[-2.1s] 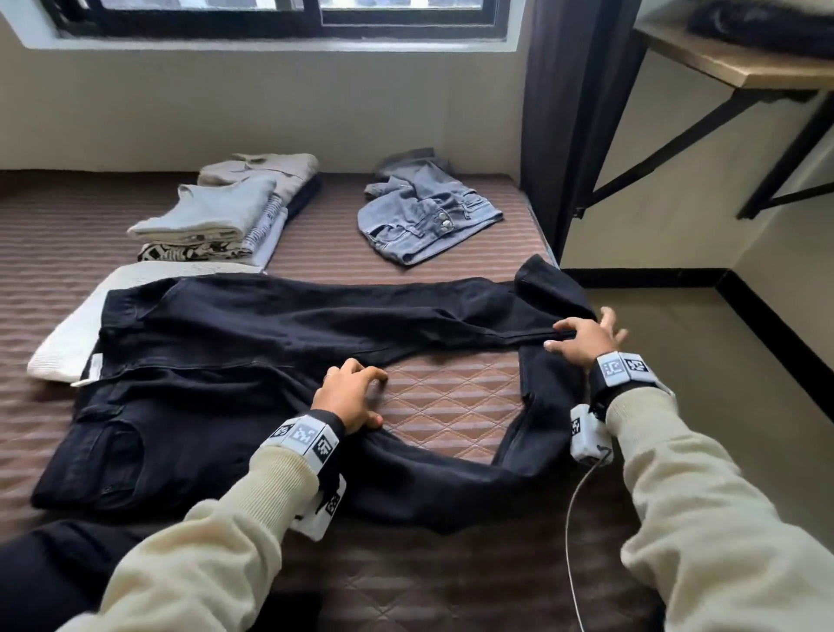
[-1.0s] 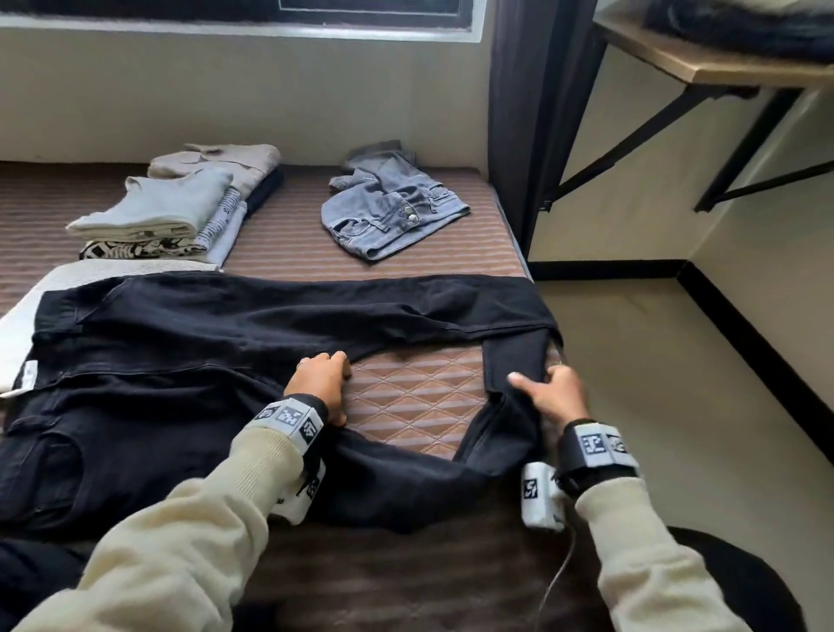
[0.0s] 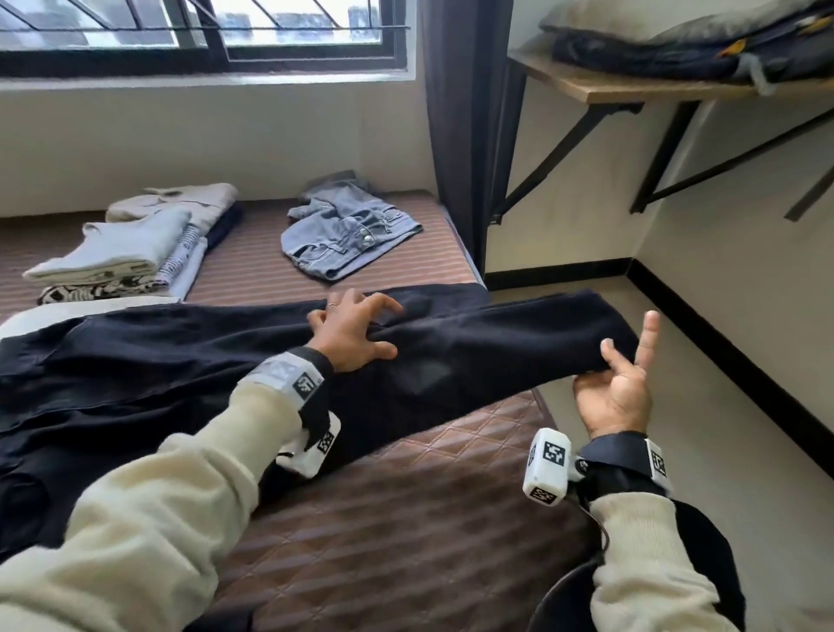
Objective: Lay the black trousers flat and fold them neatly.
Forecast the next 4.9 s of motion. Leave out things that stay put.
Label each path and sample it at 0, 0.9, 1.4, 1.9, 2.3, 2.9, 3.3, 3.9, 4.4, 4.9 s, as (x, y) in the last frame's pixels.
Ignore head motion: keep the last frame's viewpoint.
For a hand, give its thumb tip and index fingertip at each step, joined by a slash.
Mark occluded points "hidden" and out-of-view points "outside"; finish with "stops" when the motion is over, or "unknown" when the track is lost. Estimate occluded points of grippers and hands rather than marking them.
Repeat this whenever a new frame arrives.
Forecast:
black trousers: (248, 365) (246, 397) (249, 400) (255, 407) (255, 406) (223, 392) (281, 420) (297, 412) (292, 424) (272, 419)
left hand: (391, 351)/(396, 313) (399, 478)/(413, 447) (103, 333)/(113, 323) (67, 329)/(85, 309) (92, 336)/(95, 314) outside outside/(12, 452) (222, 486)/(219, 439) (245, 515)/(227, 487) (335, 469)/(306, 427)
right hand: (593, 346)/(642, 313) (575, 409)/(584, 395) (412, 332)/(406, 331) (343, 316)/(342, 291) (349, 269)/(347, 270) (370, 277)/(380, 266) (397, 448)/(387, 436) (396, 435)/(382, 431) (407, 446)/(407, 443) (438, 341)/(466, 355)

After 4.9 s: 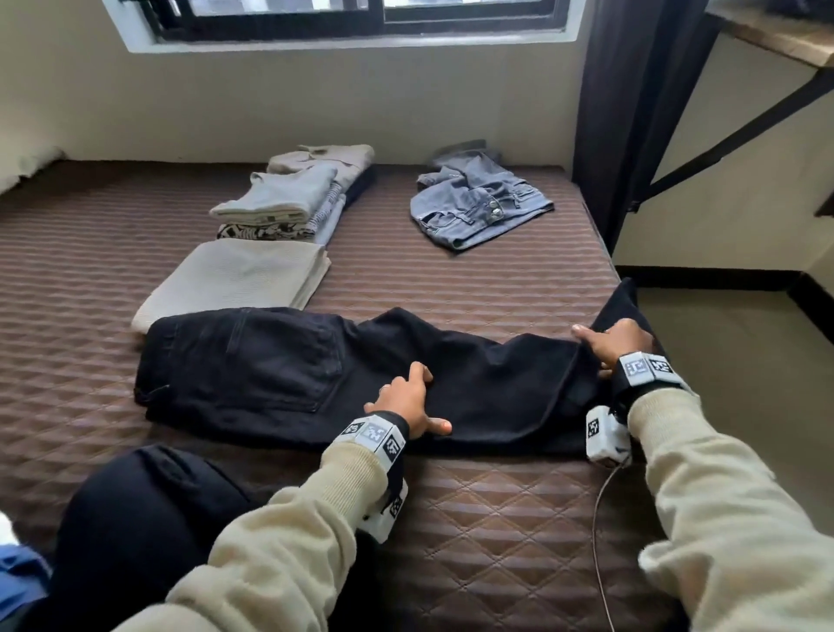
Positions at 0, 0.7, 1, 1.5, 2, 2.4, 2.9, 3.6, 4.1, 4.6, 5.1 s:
left hand: (451, 430)/(427, 385) (452, 431)/(425, 386) (451, 426)/(422, 384) (452, 423)/(423, 379) (469, 443)/(430, 380) (468, 442)/(447, 374) (538, 438)/(537, 417) (549, 437)/(551, 416) (503, 443)/(541, 409) (510, 463)/(548, 410) (515, 469)/(548, 411)
right hand: (568, 327)/(596, 347) (697, 403)/(707, 416) (699, 413)/(708, 419) (704, 440)/(705, 462) (665, 415)/(665, 430) (669, 418)/(674, 426) (642, 426)/(641, 438) (608, 398)/(611, 407) (748, 442)/(750, 436) (711, 393)/(740, 396) (692, 441)/(690, 457)

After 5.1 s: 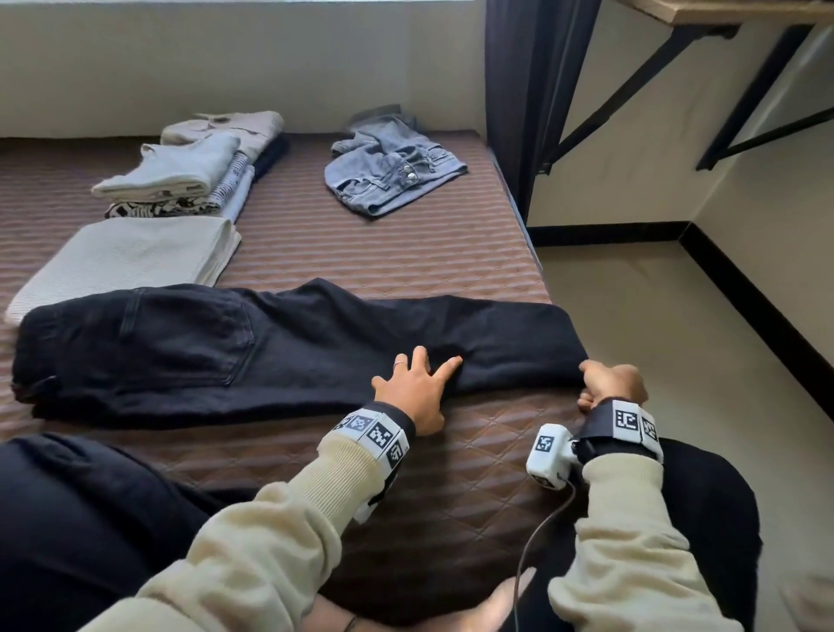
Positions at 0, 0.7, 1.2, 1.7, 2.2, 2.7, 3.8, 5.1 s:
black trousers: (302, 352) (301, 353) (302, 353) (302, 354) (303, 352) (304, 351) (252, 348) (252, 358)
left hand: (430, 412)/(458, 357) (436, 414)/(467, 357) (429, 409)/(456, 363) (430, 410)/(456, 362) (426, 407)/(458, 362) (428, 408)/(457, 362) (70, 289)/(140, 316) (97, 333)/(73, 342)
right hand: (581, 368)/(582, 382) (584, 340)/(577, 342) (617, 337)/(609, 347) (605, 368)/(612, 374) (609, 361)/(615, 366) (601, 352)/(604, 360) (288, 400)/(211, 394) (376, 326)/(391, 340)

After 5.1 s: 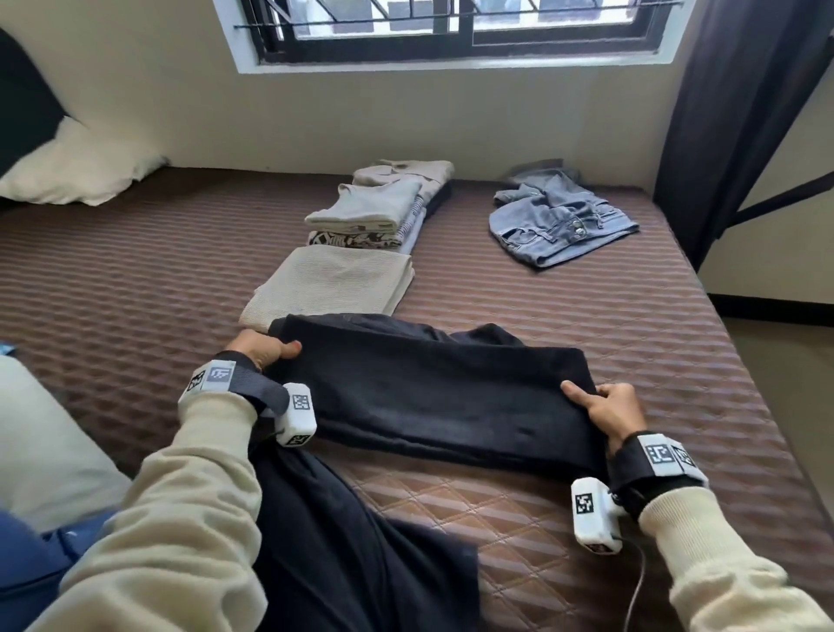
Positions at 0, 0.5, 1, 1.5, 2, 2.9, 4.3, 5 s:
black trousers: (430, 394) (433, 390) (543, 384) (551, 398) (531, 391) (562, 398) (709, 384) (674, 411)
left hand: (313, 346)/(287, 348) (300, 359)/(279, 362) (389, 330)/(379, 332) (422, 316)/(395, 338) (415, 330)/(416, 332) (534, 419)/(507, 353) (750, 355)/(732, 353) (596, 396)/(586, 382)
right hand: (555, 386)/(566, 403) (568, 380)/(576, 374) (709, 378)/(730, 375) (701, 368)/(705, 365) (641, 332)/(646, 345) (676, 428)/(699, 388) (820, 329)/(697, 340) (827, 428)/(805, 460)

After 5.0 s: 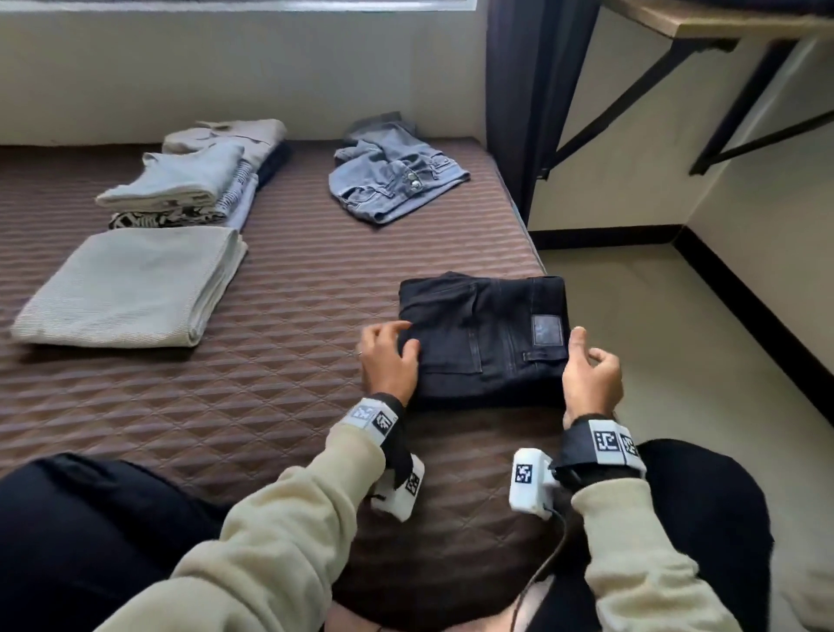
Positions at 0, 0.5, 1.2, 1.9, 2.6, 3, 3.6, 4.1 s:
black trousers: (482, 336) (476, 342) (398, 316) (402, 314) (406, 317) (406, 326) (409, 320) (421, 319)
left hand: (418, 337)/(412, 326) (430, 344)/(420, 346) (393, 388)/(396, 393) (324, 338)/(320, 354) (362, 246)/(345, 274) (362, 264)/(354, 286) (351, 277)/(318, 314) (391, 324)/(391, 335)
right hand: (582, 325)/(578, 354) (528, 352)/(542, 380) (436, 287)/(454, 266) (484, 326)/(482, 338) (441, 258)/(457, 273) (448, 261)/(453, 283) (453, 286)/(483, 319) (516, 300)/(480, 308)

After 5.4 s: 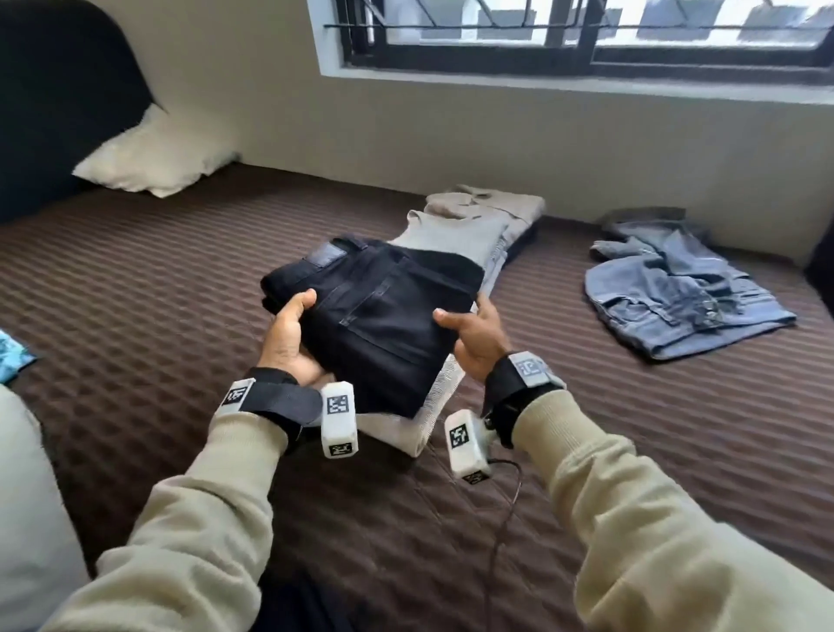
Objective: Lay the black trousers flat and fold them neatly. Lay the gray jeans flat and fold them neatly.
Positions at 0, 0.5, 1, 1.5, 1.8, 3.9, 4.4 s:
black trousers: (375, 317) (379, 344) (371, 341) stops
gray jeans: (678, 289) (678, 289) (678, 289) (678, 289) (679, 288) outside outside
left hand: (323, 295)/(346, 296) (326, 326)/(337, 345) (554, 394)/(551, 394) (612, 402)/(602, 383) (612, 403)/(601, 383) outside (821, 318)/outside
right hand: (432, 325)/(445, 291) (428, 341)/(442, 320) (607, 386)/(603, 384) (667, 371)/(681, 347) (635, 351)/(639, 337) unknown

